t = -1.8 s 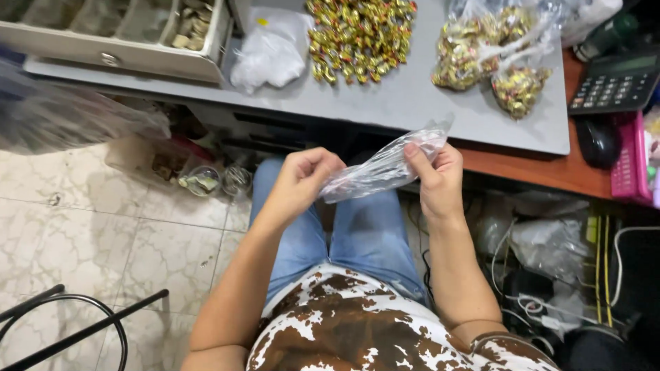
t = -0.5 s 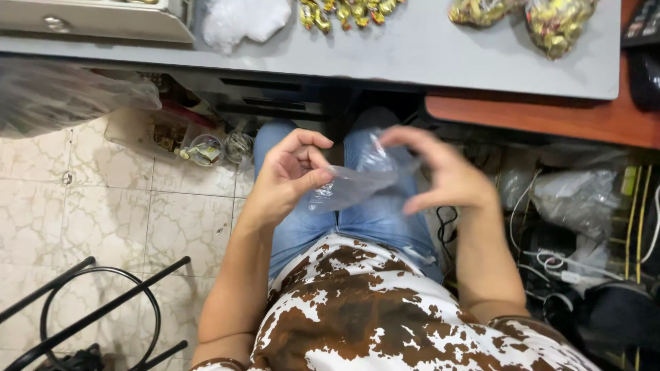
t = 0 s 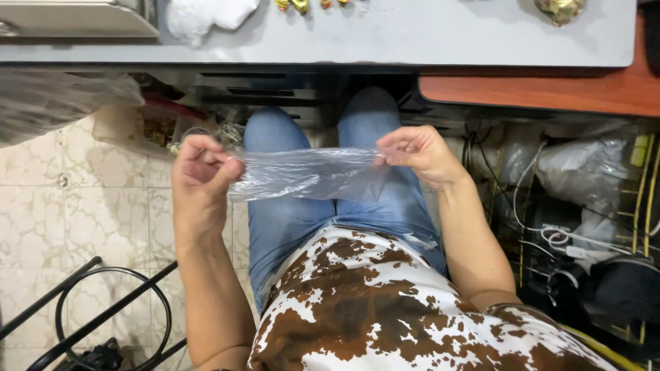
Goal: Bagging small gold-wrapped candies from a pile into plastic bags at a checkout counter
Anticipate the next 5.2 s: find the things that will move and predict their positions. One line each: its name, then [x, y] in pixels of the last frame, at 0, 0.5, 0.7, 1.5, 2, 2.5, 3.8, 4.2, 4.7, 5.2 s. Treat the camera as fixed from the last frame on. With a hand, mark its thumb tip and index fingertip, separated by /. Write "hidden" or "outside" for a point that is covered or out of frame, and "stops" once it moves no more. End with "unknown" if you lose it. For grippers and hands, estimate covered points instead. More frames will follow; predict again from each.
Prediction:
clear plastic bag: [307, 174] [333, 181] [343, 168] [316, 113] [313, 144] [309, 135] [335, 151] [339, 144] [338, 132] [331, 123]
handful of gold-wrapped candies: hidden hidden hidden hidden outside outside [344, 143] [343, 139] [327, 136] [324, 134]
left hand: [242, 157]/[218, 145] [295, 163]/[281, 169] [365, 178]/[338, 168] [281, 114]/[302, 101] [277, 142]/[289, 148] [285, 123]/[306, 116] [322, 161]/[333, 118] [333, 161]/[337, 120] [330, 154]/[332, 109] [321, 143]/[327, 99]
right hand: [382, 163]/[378, 144] [358, 163]/[362, 121] [339, 167]/[343, 122] outside outside outside [352, 115]/[330, 121] [349, 146]/[356, 120] [388, 25]/[372, 16] outside

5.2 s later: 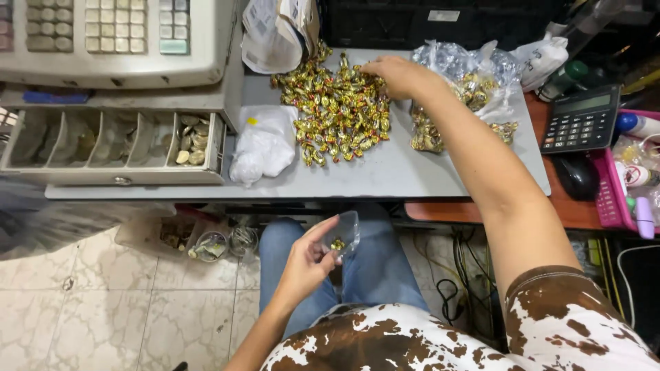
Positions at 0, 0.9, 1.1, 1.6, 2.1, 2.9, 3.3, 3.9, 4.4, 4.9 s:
clear plastic bag: [342, 237] [342, 228] [348, 214] [332, 204] [345, 215] [338, 212] [345, 209] [340, 213] [326, 214] [337, 218]
handful of gold-wrapped candies: [367, 72] [388, 57] [355, 112] [337, 207] hidden hidden hidden hidden hidden hidden
handful of gold-wrapped candies: hidden hidden hidden hidden hidden [359, 41] [346, 168] hidden hidden hidden
handful of gold-wrapped candies: hidden hidden hidden hidden hidden hidden hidden hidden [307, 63] [340, 55]
left hand: [335, 252]/[339, 219] [334, 242]/[339, 212] [343, 227]/[344, 197] [343, 214]/[336, 175] [338, 226]/[335, 191] [331, 224]/[330, 191] [342, 216]/[334, 178] [339, 219]/[326, 186] [325, 225]/[315, 191] [332, 230]/[326, 195]
right hand: [398, 88]/[360, 69] [388, 59]/[386, 52] [363, 117]/[361, 104] [343, 210]/[328, 200] [361, 43]/[369, 33] [356, 51]/[352, 51] [336, 153]/[329, 166] [353, 74]/[343, 58] [300, 69]/[310, 53] [338, 41]/[342, 52]

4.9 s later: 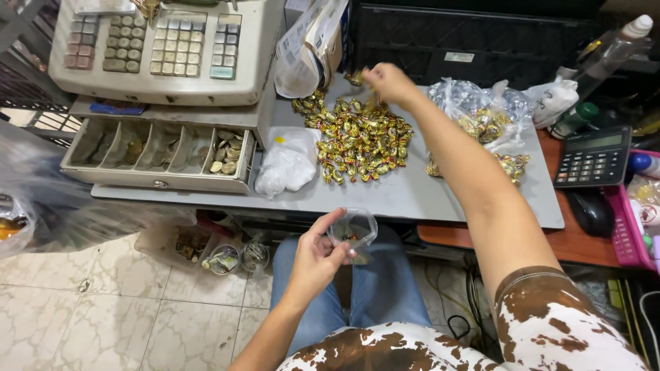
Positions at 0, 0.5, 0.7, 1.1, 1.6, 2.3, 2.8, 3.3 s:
clear plastic bag: [354, 233] [360, 236] [364, 212] [352, 217] [359, 217] [361, 216] [361, 212] [363, 209]
handful of gold-wrapped candies: [364, 87] [392, 93] [375, 124] [354, 166] [369, 174] hidden hidden hidden
handful of gold-wrapped candies: hidden hidden hidden hidden hidden hidden [401, 119] [377, 171]
left hand: [348, 243]/[344, 210] [360, 223]/[356, 191] [363, 191]/[358, 161] [356, 176]/[347, 148] [357, 186]/[362, 161] [362, 211]/[354, 175] [359, 210]/[354, 175] [365, 199]/[358, 160]
right hand: [364, 75]/[366, 84] [385, 84]/[384, 90] [369, 112]/[365, 121] [356, 177]/[353, 168] [374, 189]/[360, 176] [422, 140]/[391, 115] [403, 124]/[396, 118] [388, 171]/[373, 159]

